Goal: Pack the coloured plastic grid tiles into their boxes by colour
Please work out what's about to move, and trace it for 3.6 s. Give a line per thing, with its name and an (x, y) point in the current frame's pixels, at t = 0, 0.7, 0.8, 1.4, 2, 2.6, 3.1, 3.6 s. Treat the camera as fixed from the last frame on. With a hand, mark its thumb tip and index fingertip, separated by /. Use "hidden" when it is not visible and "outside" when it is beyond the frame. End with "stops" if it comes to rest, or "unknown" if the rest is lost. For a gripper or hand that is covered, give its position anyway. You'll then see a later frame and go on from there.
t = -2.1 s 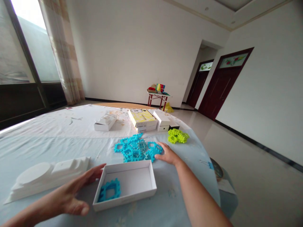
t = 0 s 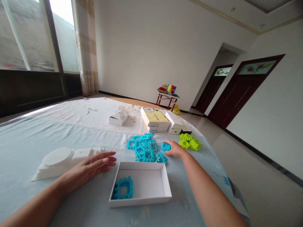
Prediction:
open white cardboard box: (141, 183) (141, 183) (141, 183) (141, 183) (141, 183) (139, 188) (137, 187) (129, 190)
blue solid square tile: (166, 147) (168, 145) (162, 144) (121, 188) (122, 190) (120, 192) (115, 194) (115, 194)
left hand: (107, 158)/(116, 154) (109, 160)/(117, 155) (109, 160)/(116, 155) (110, 161)/(117, 156) (104, 199)/(121, 157) (106, 218)/(123, 161) (99, 213)/(120, 162) (98, 185)/(116, 164)
right hand: (166, 153)/(163, 142) (167, 150)/(165, 140) (162, 150)/(159, 137) (124, 206)/(118, 173) (137, 187)/(129, 172) (136, 190)/(128, 172) (152, 160)/(149, 147) (149, 166)/(149, 149)

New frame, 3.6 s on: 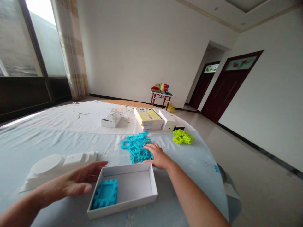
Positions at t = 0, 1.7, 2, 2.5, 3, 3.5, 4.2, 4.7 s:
stack of blue window tiles: hidden (156, 138) (159, 139) (163, 133) (167, 148) (170, 169) (158, 154) (159, 152)
right hand: (144, 164)/(144, 147) (154, 142)/(158, 135) (157, 142)/(160, 133) (160, 136)/(165, 128) (165, 152)/(164, 141) (168, 173)/(169, 164) (158, 160)/(159, 148) (159, 157)/(160, 146)

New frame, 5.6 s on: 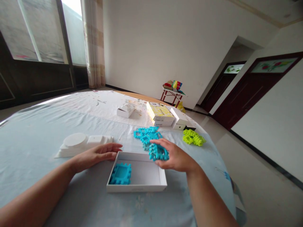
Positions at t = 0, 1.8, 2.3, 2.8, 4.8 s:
stack of blue window tiles: (158, 153) (142, 174) (137, 169) stops
stack of blue window tiles: hidden hidden hidden (150, 131) (163, 155)
left hand: (116, 154)/(124, 148) (103, 194)/(125, 150) (107, 196)/(127, 153) unknown
right hand: (158, 162)/(151, 142) (146, 189)/(142, 176) (149, 183)/(143, 160) (147, 133)/(149, 126) (159, 168)/(159, 149)

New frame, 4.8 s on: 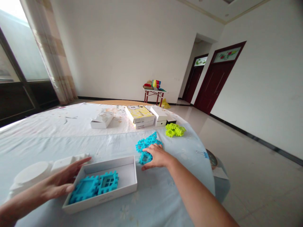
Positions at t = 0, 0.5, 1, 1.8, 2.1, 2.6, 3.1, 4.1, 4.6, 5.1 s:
stack of blue window tiles: (146, 157) (146, 145) (146, 138) (151, 139) (150, 139) (126, 168) (125, 176) (123, 181) (127, 180) (127, 181)
right hand: (143, 172)/(142, 152) (146, 152)/(143, 138) (144, 144)/(143, 132) (149, 143)/(147, 135) (149, 144)/(147, 136) (125, 184)/(116, 164) (123, 193)/(117, 170) (126, 191)/(124, 178) (128, 182)/(124, 177) (157, 142)/(151, 137)

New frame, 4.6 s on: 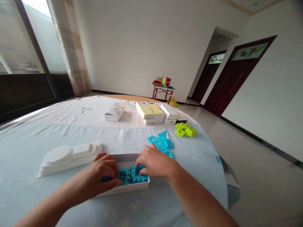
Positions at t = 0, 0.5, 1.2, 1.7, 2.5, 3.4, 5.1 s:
blue solid square tile: hidden (162, 141) (161, 142) (157, 142) (153, 150) (141, 171) (139, 173)
left hand: (122, 183)/(115, 189) (108, 161)/(108, 160) (99, 152)/(96, 151) (94, 148)/(91, 150) (69, 142)/(72, 144) (77, 143)/(78, 146) (79, 147)/(80, 148)
right hand: (140, 175)/(136, 169) (168, 140)/(162, 134) (159, 148)/(162, 136) (154, 146)/(157, 137) (153, 157)/(149, 145) (141, 185)/(133, 163) (167, 159)/(166, 148)

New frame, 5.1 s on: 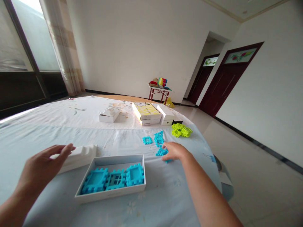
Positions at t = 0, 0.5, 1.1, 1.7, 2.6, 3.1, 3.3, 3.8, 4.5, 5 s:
blue square frame tile: (147, 140) (147, 140) (140, 140) (121, 167) (115, 177) stops
blue square frame tile: (159, 140) (159, 140) (159, 140) (159, 140) (158, 137) (155, 141) (139, 139) (98, 175) (97, 172) (97, 178)
blue square grid tile: hidden hidden hidden hidden (152, 145) (152, 145) (152, 145) (152, 145) (153, 143) (146, 140)
left hand: (71, 150)/(72, 151) (72, 149)/(73, 151) (76, 149)/(77, 152) (77, 149)/(77, 153) (78, 151)/(77, 152) (79, 151)/(78, 153) (80, 150)/(79, 154) (79, 150)/(79, 154) (104, 167)/(109, 163) (104, 177)/(107, 171)
right hand: (164, 160)/(162, 149) (150, 144)/(144, 134) (138, 148)/(136, 132) (115, 183)/(111, 156) (161, 140)/(160, 135) (156, 141)/(156, 138) (143, 138)/(143, 135) (118, 153)/(116, 151) (152, 148)/(153, 139) (145, 147)/(145, 133)

